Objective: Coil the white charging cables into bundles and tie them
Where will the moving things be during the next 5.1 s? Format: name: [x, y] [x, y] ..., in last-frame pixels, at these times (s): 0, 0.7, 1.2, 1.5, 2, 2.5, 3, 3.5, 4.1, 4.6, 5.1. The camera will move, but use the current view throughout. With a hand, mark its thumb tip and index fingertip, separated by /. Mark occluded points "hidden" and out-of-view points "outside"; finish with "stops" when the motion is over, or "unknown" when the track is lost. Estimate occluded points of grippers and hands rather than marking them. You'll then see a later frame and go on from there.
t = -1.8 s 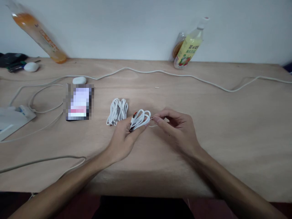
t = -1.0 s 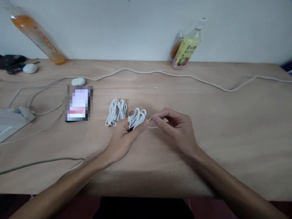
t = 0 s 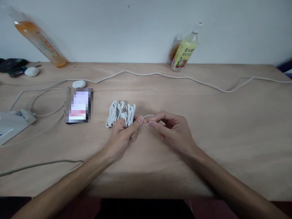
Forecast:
right hand: [148, 122]/[148, 125] [151, 118]/[149, 122] [152, 117]/[150, 122] [153, 115]/[148, 117] [152, 116]/[151, 118] [153, 115]/[151, 119] [150, 117]/[148, 121] [151, 115]/[149, 122] [152, 115]/[151, 123] [150, 118]/[150, 123] [151, 118]/[151, 123]

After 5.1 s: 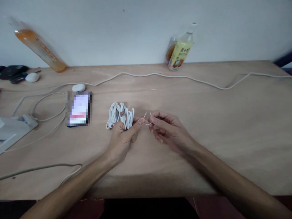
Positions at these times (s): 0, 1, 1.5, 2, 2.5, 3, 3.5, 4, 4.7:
left hand: [148, 118]/[145, 128] [148, 117]/[144, 126] [147, 116]/[141, 124] [147, 117]/[142, 124] [147, 118]/[142, 123] [146, 117]/[141, 123] [146, 117]/[141, 123] [147, 116]/[141, 126] [147, 117]/[144, 121]
right hand: [150, 118]/[150, 123] [150, 117]/[150, 125] [146, 124]/[148, 126] [147, 122]/[149, 126] [146, 124]/[149, 127] [146, 124]/[149, 128] [150, 119]/[149, 125] stops

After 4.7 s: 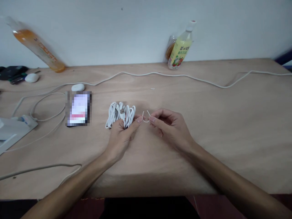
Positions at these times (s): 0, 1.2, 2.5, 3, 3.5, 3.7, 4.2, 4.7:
white USB charging cable: [129, 116] [143, 123] [147, 123] [148, 123] [150, 124] [150, 124] [148, 123] [146, 122]
left hand: [146, 116]/[143, 121] [151, 122]/[151, 118] [149, 120]/[151, 120] [149, 123]/[152, 119] [148, 124]/[152, 119] [144, 121]/[147, 116] [146, 120]/[150, 116] [141, 115]/[147, 116]
right hand: [148, 117]/[150, 123] [151, 115]/[150, 119] [149, 118]/[150, 123] [150, 119]/[153, 124] [153, 119]/[158, 125] [153, 118]/[156, 123] [150, 119]/[152, 117] [144, 125]/[145, 109]

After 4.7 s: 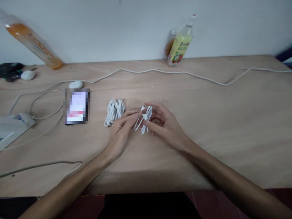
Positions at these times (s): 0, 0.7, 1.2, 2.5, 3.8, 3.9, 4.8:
left hand: [139, 113]/[146, 114] [149, 121]/[147, 110] [141, 113]/[145, 111] [142, 112]/[142, 119] [139, 111]/[137, 131] [140, 111]/[135, 128] [146, 113]/[134, 114]
right hand: [142, 123]/[143, 107] [148, 115]/[146, 101] [147, 111]/[144, 110] [151, 106]/[161, 116] [155, 105]/[144, 116] [154, 105]/[142, 117] [161, 102]/[150, 101]

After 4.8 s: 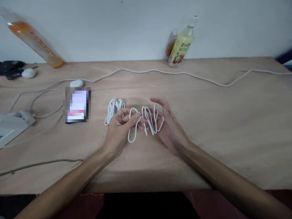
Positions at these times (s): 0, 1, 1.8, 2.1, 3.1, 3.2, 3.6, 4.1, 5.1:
left hand: [147, 112]/[134, 113] [149, 118]/[143, 113] [150, 118]/[144, 118] [149, 117]/[145, 118] [145, 115]/[143, 115] [145, 116]/[140, 117] [146, 112]/[149, 112] [147, 115]/[147, 115] [146, 115]/[143, 114]
right hand: [162, 102]/[151, 101] [156, 105]/[143, 116] [148, 113]/[144, 118] [143, 118]/[145, 125] [150, 111]/[144, 116] [150, 112]/[145, 117] [151, 111]/[147, 115] [151, 110]/[144, 114] [149, 112]/[144, 118]

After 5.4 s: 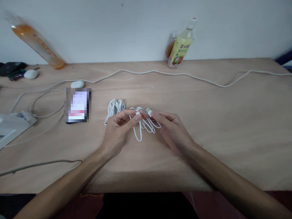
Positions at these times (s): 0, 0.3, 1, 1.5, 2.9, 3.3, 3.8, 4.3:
right hand: [150, 112]/[144, 118] [150, 110]/[145, 117] [146, 117]/[147, 127] [147, 118]/[146, 126] [148, 117]/[152, 127] [147, 118]/[152, 128] [145, 118]/[150, 129] [143, 119]/[147, 129]

